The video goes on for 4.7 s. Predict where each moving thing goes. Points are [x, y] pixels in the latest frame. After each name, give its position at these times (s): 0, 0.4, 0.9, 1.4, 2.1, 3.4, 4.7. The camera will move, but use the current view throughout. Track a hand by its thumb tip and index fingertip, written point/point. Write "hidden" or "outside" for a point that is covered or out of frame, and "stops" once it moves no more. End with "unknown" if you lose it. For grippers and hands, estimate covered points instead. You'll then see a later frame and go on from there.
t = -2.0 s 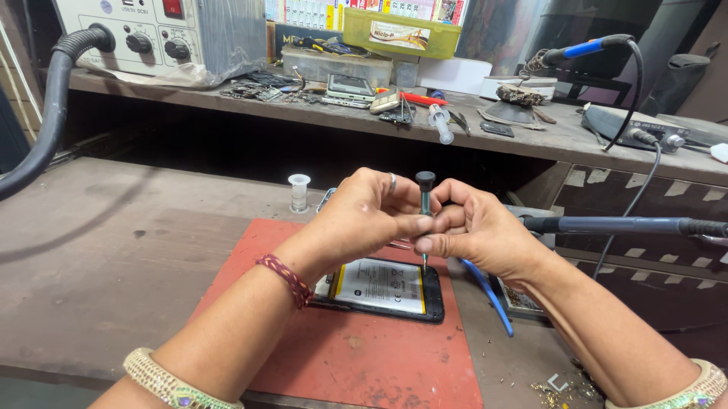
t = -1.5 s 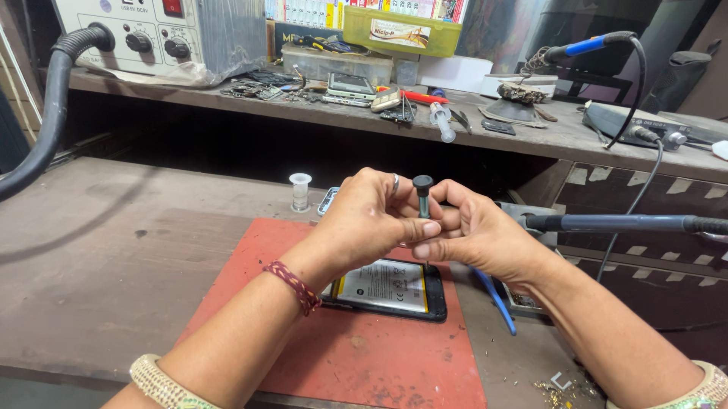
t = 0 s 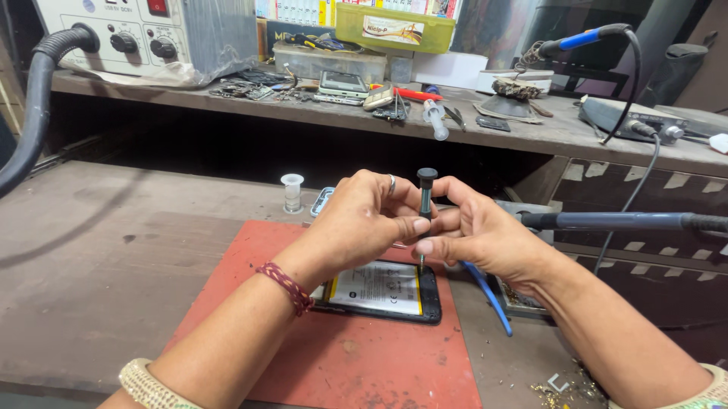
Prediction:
left hand: [424, 222]/[427, 217] [427, 222]/[413, 217] [413, 226]/[417, 218] [398, 247]/[405, 238] [371, 273]/[413, 276] [402, 292]/[406, 260] [425, 211]/[407, 193]
right hand: [421, 250]/[419, 206] [418, 249]/[421, 203] [417, 248]/[417, 203] [432, 228]/[440, 194] [422, 238]/[423, 210] [420, 231]/[416, 208] [414, 246]/[427, 223]

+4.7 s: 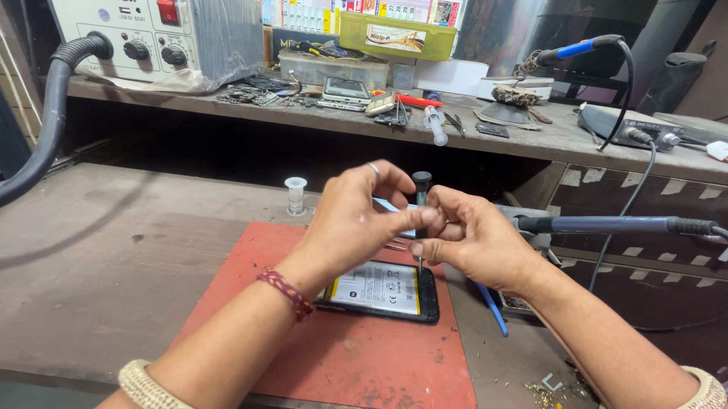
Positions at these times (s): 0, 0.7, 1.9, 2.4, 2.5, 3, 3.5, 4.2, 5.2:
left hand: [425, 214]/[407, 197] [436, 209]/[424, 208] [428, 224]/[425, 218] [417, 222]/[433, 209] [421, 223]/[434, 201] [429, 226]/[406, 223] [434, 218]/[441, 207] [447, 223]/[456, 195] [431, 220]/[425, 189]
right hand: [413, 249]/[426, 226] [416, 251]/[411, 240] [412, 257]/[404, 236] [414, 255]/[404, 240] [414, 253]/[408, 242] [411, 257]/[406, 236] [413, 252]/[408, 242] [417, 260]/[415, 252] [412, 252]/[400, 245]

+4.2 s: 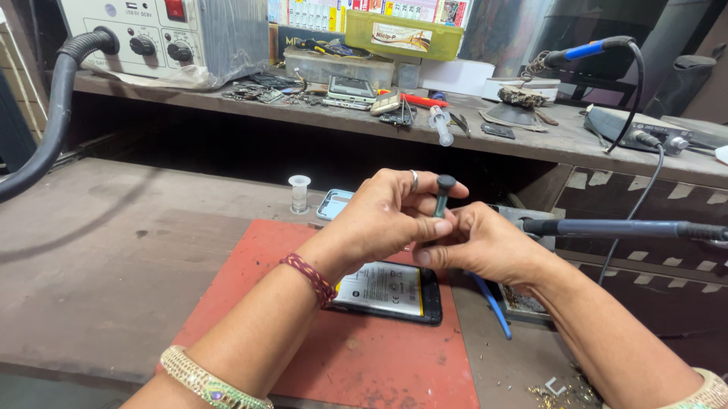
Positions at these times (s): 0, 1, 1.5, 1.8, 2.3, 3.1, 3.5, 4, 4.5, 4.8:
black and teal precision screwdriver: [438, 219] [427, 219] [429, 223] [427, 224] [431, 212] [442, 211] [439, 213] [436, 210] [426, 210] [386, 201]
left hand: [452, 223]/[462, 195] [436, 220]/[430, 188] [426, 223]/[444, 175] [439, 227]/[436, 180] [412, 221]/[419, 167] [371, 259]/[437, 218] [400, 270]/[433, 229] [365, 253]/[417, 216] [287, 249]/[302, 235] [264, 254]/[275, 246]
right hand: [421, 260]/[419, 252] [416, 252]/[404, 244] [422, 253]/[412, 240] [418, 258]/[420, 244] [422, 241]/[426, 245] [436, 223]/[434, 231] [432, 229]/[432, 234] [428, 223]/[427, 233] [420, 231]/[417, 239] [378, 228]/[385, 234]

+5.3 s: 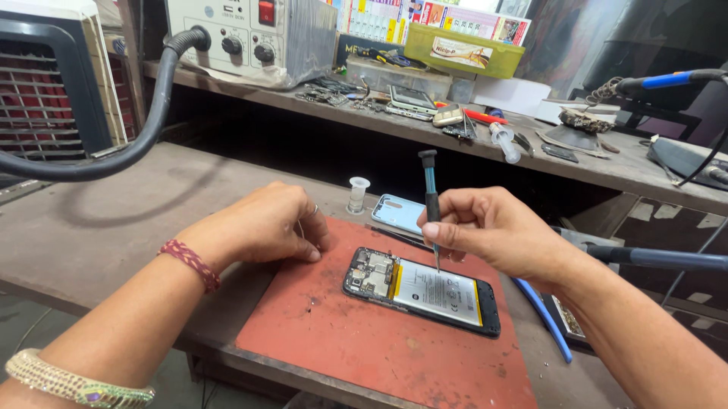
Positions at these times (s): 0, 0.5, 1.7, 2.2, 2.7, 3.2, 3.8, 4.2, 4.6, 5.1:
black and teal precision screwdriver: [432, 209] [433, 207] [404, 197] [396, 200] [385, 205] [387, 205] [388, 207] stops
opened smartphone with exposed battery: [420, 292] [420, 292] [425, 289] [438, 289] stops
left hand: [315, 257]/[325, 243] [317, 254]/[320, 244] [349, 241]/[350, 246] [363, 262]/[359, 266] [371, 254]/[369, 256] [377, 253]/[374, 256] [382, 273]/[383, 273] [384, 279]/[386, 277] [378, 280]/[381, 279] [379, 284]/[383, 285]
right hand: [422, 233]/[428, 241] [423, 232]/[425, 238] [397, 220]/[395, 229] [391, 223]/[383, 226] [388, 225]/[378, 224] [387, 223]/[380, 227] [388, 226]/[380, 229] stops

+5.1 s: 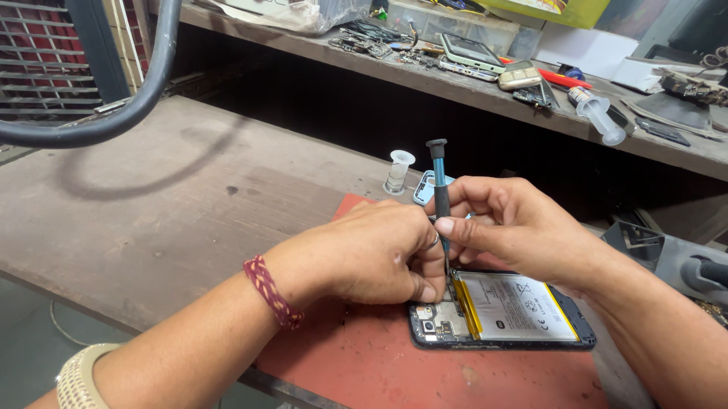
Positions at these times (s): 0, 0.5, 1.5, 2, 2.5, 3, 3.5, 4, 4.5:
left hand: [423, 297]/[427, 298] [422, 301]/[423, 301] [419, 287]/[425, 281] [415, 291]/[418, 288] [409, 302]/[415, 298] [410, 296]/[417, 302] [407, 298]/[417, 304] [411, 295]/[415, 301] [407, 293]/[409, 307]

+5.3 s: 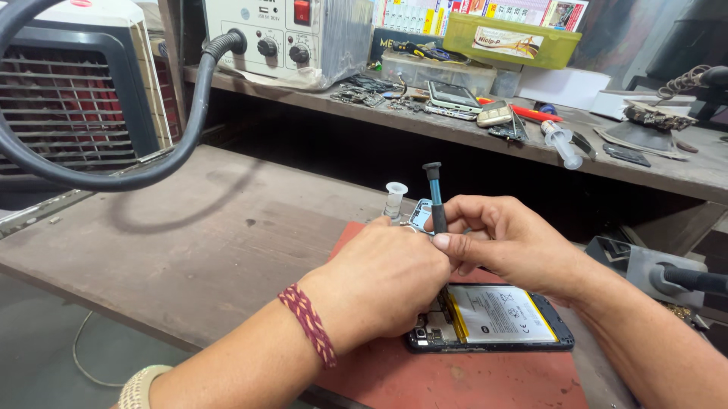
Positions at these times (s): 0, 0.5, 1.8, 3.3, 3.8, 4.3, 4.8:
black and teal precision screwdriver: [439, 222] [440, 221] [448, 228] [438, 249] [445, 244] stops
left hand: [410, 299]/[413, 295] [406, 301]/[416, 309] [387, 297]/[410, 301] [427, 280]/[426, 248] [405, 273]/[415, 263] [402, 294]/[409, 286] [403, 292]/[405, 289]
right hand: [438, 244]/[427, 240] [439, 242]/[433, 242] [442, 253]/[435, 249] [432, 279]/[423, 269] [438, 270]/[424, 255] [433, 269]/[424, 259] [433, 271]/[416, 253]

